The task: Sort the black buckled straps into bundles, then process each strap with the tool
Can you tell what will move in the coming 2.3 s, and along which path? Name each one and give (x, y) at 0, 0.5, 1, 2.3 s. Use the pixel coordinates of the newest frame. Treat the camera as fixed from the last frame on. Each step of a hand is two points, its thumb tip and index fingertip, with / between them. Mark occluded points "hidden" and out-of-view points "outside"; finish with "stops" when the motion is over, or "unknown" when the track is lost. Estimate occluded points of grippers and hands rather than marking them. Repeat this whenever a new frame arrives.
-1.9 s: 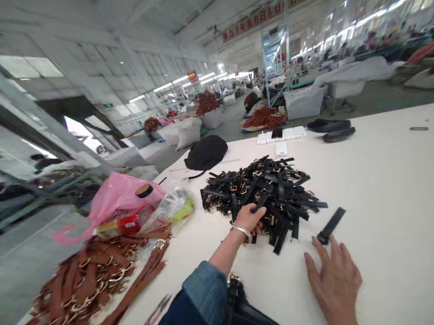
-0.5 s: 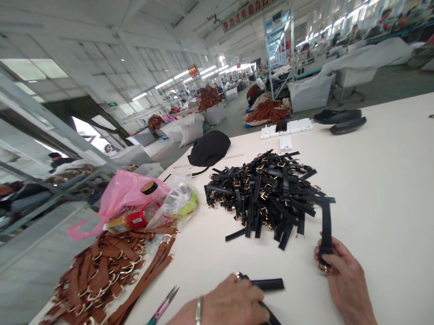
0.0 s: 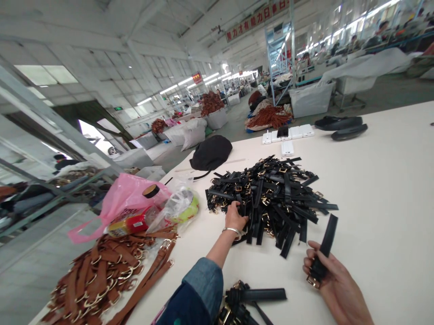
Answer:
black buckled strap: (323, 252) (315, 253) (302, 276) (290, 281)
black buckled strap: (242, 209) (241, 229) (290, 274) (281, 278)
left hand: (250, 210)/(246, 205) (245, 227)/(243, 224) (282, 260)/(293, 268) (266, 280)/(263, 284)
right hand: (319, 252)/(312, 245) (312, 253)/(301, 246) (280, 286)/(274, 267) (291, 304)/(275, 287)

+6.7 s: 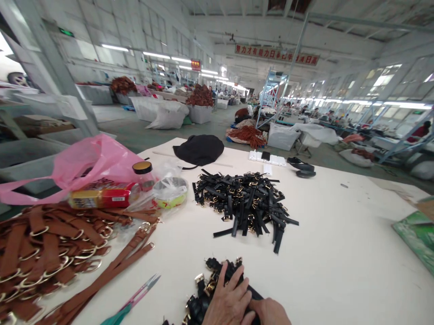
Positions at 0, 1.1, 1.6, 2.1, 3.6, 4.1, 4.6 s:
bundle of black buckled straps: (212, 293) (219, 286) stops
pair of black buckled straps: (278, 237) (280, 239) (267, 266) (250, 288) hidden hidden hidden
black buckled strap: hidden hidden (290, 227) (290, 227) (279, 226) (283, 246) (253, 287)
left hand: (253, 313)/(251, 298) (251, 302)/(244, 295) (248, 298)/(245, 284) (252, 300)/(244, 297) unknown
right hand: outside/(250, 319) (280, 250)/(283, 250) (272, 279)/(265, 277) (257, 287)/(255, 276) (277, 227)/(281, 224) (287, 258)/(285, 255) (258, 303)/(249, 279)

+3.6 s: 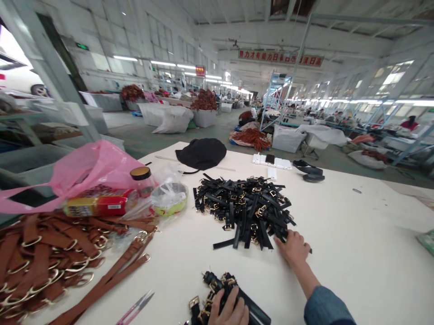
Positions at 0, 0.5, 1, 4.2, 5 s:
black buckled strap: (285, 237) (290, 261) (256, 314) hidden hidden
right hand: (283, 237)/(288, 234) (295, 275)/(292, 271) outside/(252, 301) (255, 321)/outside (278, 228)/(284, 231)

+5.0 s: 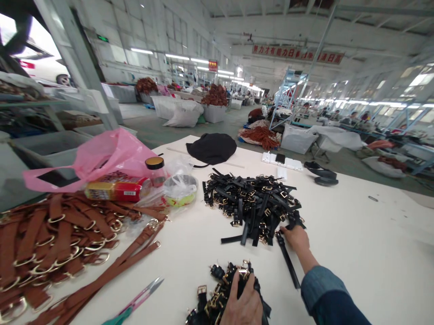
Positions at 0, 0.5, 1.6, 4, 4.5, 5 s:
bundle of black buckled straps: (220, 294) (220, 294) outside (226, 289) stops
black buckled strap: (296, 222) (301, 234) hidden hidden hidden hidden
pair of black buckled straps: hidden hidden hidden (274, 232) (289, 254) (297, 289)
left hand: (263, 303)/(257, 303) (263, 312)/(259, 305) outside/(272, 312) (269, 296)/(264, 299) (271, 301)/(266, 300) (272, 309)/(267, 302)
right hand: (287, 229)/(292, 233) (296, 233)/(294, 237) outside (278, 221)/(276, 225) (289, 248)/(288, 248) (287, 310)/(286, 308)

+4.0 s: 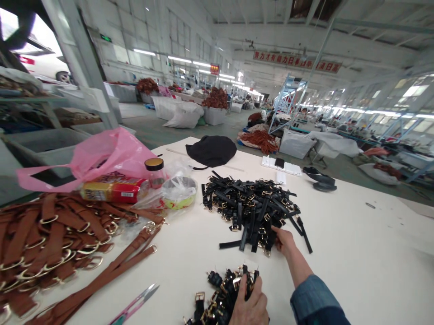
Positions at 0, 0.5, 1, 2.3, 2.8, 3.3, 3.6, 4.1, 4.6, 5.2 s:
pair of black buckled straps: (273, 237) (288, 260) (296, 296) hidden hidden hidden hidden hidden hidden hidden
black buckled strap: hidden hidden hidden hidden (287, 254) (257, 276) hidden hidden hidden hidden
black buckled strap: hidden hidden hidden hidden hidden (272, 254) (273, 255) (282, 271) hidden hidden
black buckled strap: hidden hidden hidden hidden hidden hidden hidden hidden (275, 226) (284, 240)
left hand: (267, 305)/(262, 307) (270, 309)/(264, 308) (271, 318)/(266, 310) (271, 302)/(264, 305) (274, 301)/(267, 301) (275, 305)/(270, 302) (272, 302)/(268, 299) (278, 305)/(279, 280) (277, 302)/(274, 289) (276, 299)/(274, 286)
right hand: (276, 225)/(274, 230) (287, 254)/(287, 253) (286, 319)/(285, 317) unknown

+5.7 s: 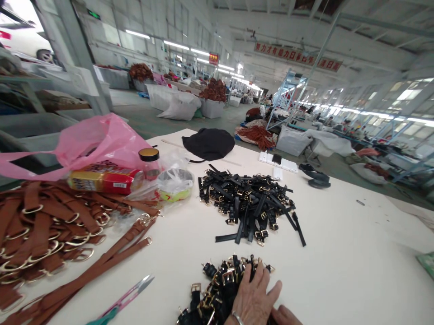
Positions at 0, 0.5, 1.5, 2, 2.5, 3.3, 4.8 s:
bundle of black buckled straps: (222, 289) (222, 289) (222, 289) (222, 289) (205, 307) (207, 290) (207, 290)
black buckled strap: (260, 235) (261, 235) (283, 273) (281, 275) hidden hidden hidden
black buckled strap: hidden hidden hidden hidden hidden (251, 227) (250, 241)
left hand: (274, 303)/(274, 284) (271, 295)/(269, 285) (274, 312)/(268, 295) (274, 314)/(268, 293) (274, 306)/(268, 300) (253, 286)/(253, 299) (256, 292)/(253, 299)

